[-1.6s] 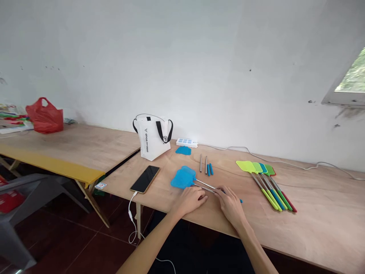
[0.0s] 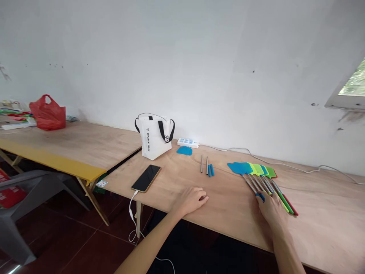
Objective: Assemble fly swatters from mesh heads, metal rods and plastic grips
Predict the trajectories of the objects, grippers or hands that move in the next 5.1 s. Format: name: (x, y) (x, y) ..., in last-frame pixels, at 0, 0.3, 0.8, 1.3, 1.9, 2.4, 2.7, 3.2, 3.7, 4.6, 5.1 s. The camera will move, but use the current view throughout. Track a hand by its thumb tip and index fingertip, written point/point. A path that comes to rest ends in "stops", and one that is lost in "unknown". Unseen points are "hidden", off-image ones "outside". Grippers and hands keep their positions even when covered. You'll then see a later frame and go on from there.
blue mesh swatter head: (182, 151) (182, 151) (182, 151) (182, 151) (182, 151) (183, 149) (182, 150) (178, 172) (179, 175) (175, 178) (175, 178)
blue mesh swatter head: (187, 151) (187, 151) (187, 151) (187, 151) (187, 151) (188, 149) (187, 150) (185, 171) (185, 173) stops
metal rod: (202, 164) (202, 164) (202, 164) (202, 164) (202, 164) (203, 159) (202, 158) (200, 175) (203, 183) (202, 188) (202, 188)
metal rod: (207, 165) (207, 165) (207, 165) (207, 165) (207, 165) (208, 160) (206, 158) (203, 175) (205, 183) (205, 188) (205, 188)
blue plastic grip: (209, 170) (209, 170) (209, 170) (209, 170) (209, 170) hidden hidden hidden hidden (215, 195) (215, 191)
blue plastic grip: (213, 170) (213, 170) (213, 170) (213, 170) (213, 170) hidden hidden hidden hidden (220, 198) (222, 194)
left hand: (207, 198)/(200, 203) (207, 198)/(200, 203) (207, 198)/(201, 203) (207, 197)/(201, 202) (193, 167)/(193, 165) (196, 157)/(191, 152) (195, 159)/(190, 153) (192, 185)/(189, 176) (190, 182)/(193, 177) (185, 183)/(190, 177) (190, 184)/(190, 181)
right hand: (260, 196)/(259, 192) (259, 193)/(257, 189) (215, 199)/(211, 190) (215, 199)/(211, 190) (212, 193)/(212, 181) (200, 170)/(201, 162) (198, 170)/(197, 165) (199, 188)/(196, 180) (206, 198)/(201, 188) (222, 204)/(216, 192) (220, 199)/(212, 196)

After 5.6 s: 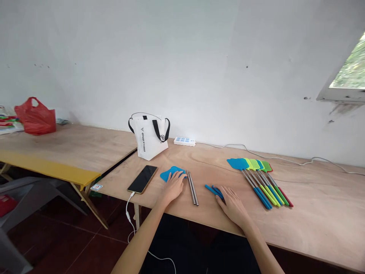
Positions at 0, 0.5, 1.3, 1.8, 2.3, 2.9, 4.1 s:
metal rod: (192, 188) (207, 200) (193, 188) (190, 188) (188, 190) (187, 193) (197, 194)
metal rod: (194, 188) (209, 199) (195, 185) (195, 186) (196, 189) (188, 194) (188, 189)
blue plastic grip: (212, 190) (213, 189) (219, 188) (218, 189) (217, 189) (211, 195) (211, 188)
blue plastic grip: (219, 193) (221, 192) (225, 189) (224, 190) (226, 191) (227, 190) (229, 192)
left hand: (178, 182)/(187, 176) (206, 199)/(212, 202) (197, 188)/(193, 187) (199, 187)/(198, 188) (200, 188)/(200, 189) (205, 196)/(207, 194) (205, 193)/(201, 193)
right hand: (218, 196)/(212, 188) (220, 194)/(213, 186) (223, 192)/(219, 188) (221, 191)/(219, 191) (221, 191)/(217, 191) (213, 195)/(208, 195) (225, 190)/(222, 191)

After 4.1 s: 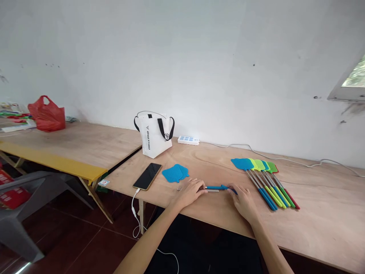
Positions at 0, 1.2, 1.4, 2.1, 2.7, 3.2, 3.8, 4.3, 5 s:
metal rod: (202, 191) (194, 194) (194, 190) (200, 186) stops
metal rod: (194, 186) (197, 189) (195, 187) (203, 184) stops
blue plastic grip: (214, 187) (217, 190) (215, 191) (223, 188) stops
blue plastic grip: (233, 191) (215, 194) (214, 192) (221, 191) (222, 190) (221, 190) (221, 190) (221, 190) (221, 195)
left hand: (208, 192)/(205, 191) (208, 195)/(208, 193) (204, 192)/(206, 190) (201, 188)/(204, 187) (198, 187)/(204, 186) (200, 186)/(204, 186) (200, 186)/(204, 186) (200, 186)/(204, 186) (181, 180)/(177, 173)
right hand: (229, 190)/(225, 190) (214, 195)/(211, 191) (219, 194)/(213, 190) (226, 192)/(222, 190) (224, 192)/(222, 190) (224, 192)/(221, 190) (224, 192)/(221, 189) (224, 192)/(221, 189) (220, 195)/(217, 191)

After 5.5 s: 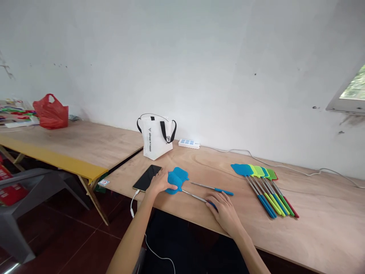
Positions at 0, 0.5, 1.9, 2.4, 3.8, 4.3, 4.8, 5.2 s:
blue mesh swatter head: (173, 183) (181, 169) (183, 171) (182, 170) (184, 186) (185, 190) stops
metal rod: (194, 196) (206, 181) (205, 185) (203, 186) (207, 196) (210, 199) stops
blue plastic grip: (214, 205) (223, 197) (224, 200) (223, 202) (234, 210) hidden hidden hidden
left hand: (175, 189)/(170, 171) (183, 167)/(179, 162) (185, 169)/(182, 165) (183, 170)/(179, 163) (189, 182)/(188, 173) (183, 177)/(183, 176) (179, 176)/(178, 175) (177, 178)/(171, 169)
right hand: (208, 203)/(205, 202) (219, 195)/(214, 189) (219, 197)/(211, 190) (219, 197)/(209, 190) (210, 198)/(209, 192) (219, 196)/(217, 195) (224, 195)/(222, 195) (225, 196)/(223, 196)

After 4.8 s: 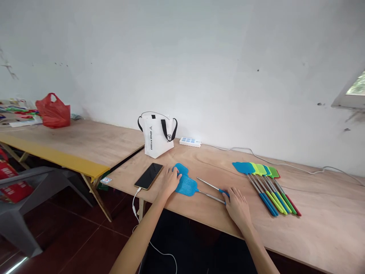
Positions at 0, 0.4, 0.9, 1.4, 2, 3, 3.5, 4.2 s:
blue mesh swatter head: (186, 186) (186, 186) (186, 186) (186, 186) (186, 186) (186, 186) (189, 190) (194, 192)
blue mesh swatter head: (180, 170) (178, 171) (178, 159) (186, 163) (185, 163) (194, 179) (195, 183) (199, 186)
metal rod: (212, 196) (212, 196) (212, 196) (212, 196) (212, 196) (212, 196) (215, 199) (219, 201)
metal rod: (208, 183) (209, 185) (211, 177) (212, 175) (210, 176) (216, 193) (217, 197) (221, 199)
blue plastic grip: (226, 194) (228, 194) (230, 189) (230, 188) (229, 189) (242, 207) (246, 210) (248, 210)
left hand: (180, 174)/(179, 173) (178, 176)/(172, 167) (181, 161)/(177, 158) (188, 166)/(184, 161) (186, 166)/(184, 159) (198, 179)/(194, 180) (199, 173)/(196, 178) (203, 177)/(201, 183)
right hand: (225, 193)/(223, 193) (226, 194)/(224, 194) (228, 190)/(224, 188) (229, 189)/(224, 187) (228, 190)/(223, 188) (218, 195)/(213, 193) (216, 197)/(212, 195) (216, 197)/(211, 198)

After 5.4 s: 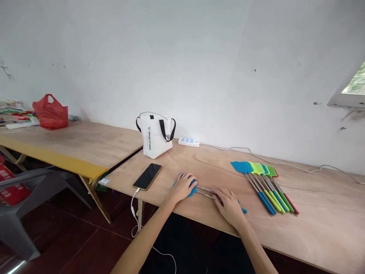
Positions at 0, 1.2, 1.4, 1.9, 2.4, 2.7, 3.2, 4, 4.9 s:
metal rod: (209, 196) (205, 192) (207, 194) (206, 190) stops
metal rod: (208, 190) (207, 186) (209, 186) (209, 184) (208, 185) stops
blue plastic grip: (229, 198) (226, 191) (228, 191) (227, 190) (226, 189) (226, 190) (226, 189) stops
blue plastic grip: (237, 208) (224, 199) (229, 198) (227, 195) stops
left hand: (196, 182)/(198, 182) (189, 178)/(191, 177) (187, 179)/(188, 176) (184, 176)/(187, 173) (182, 177)/(186, 172) (182, 177)/(186, 173) (185, 178)/(186, 172) stops
right hand: (216, 196)/(210, 193) (218, 195)/(213, 192) (224, 196)/(221, 193) (225, 195)/(228, 196) (226, 194)/(228, 197) (226, 194)/(228, 197) (225, 194)/(227, 196) (225, 194)/(229, 185) (223, 195)/(226, 184)

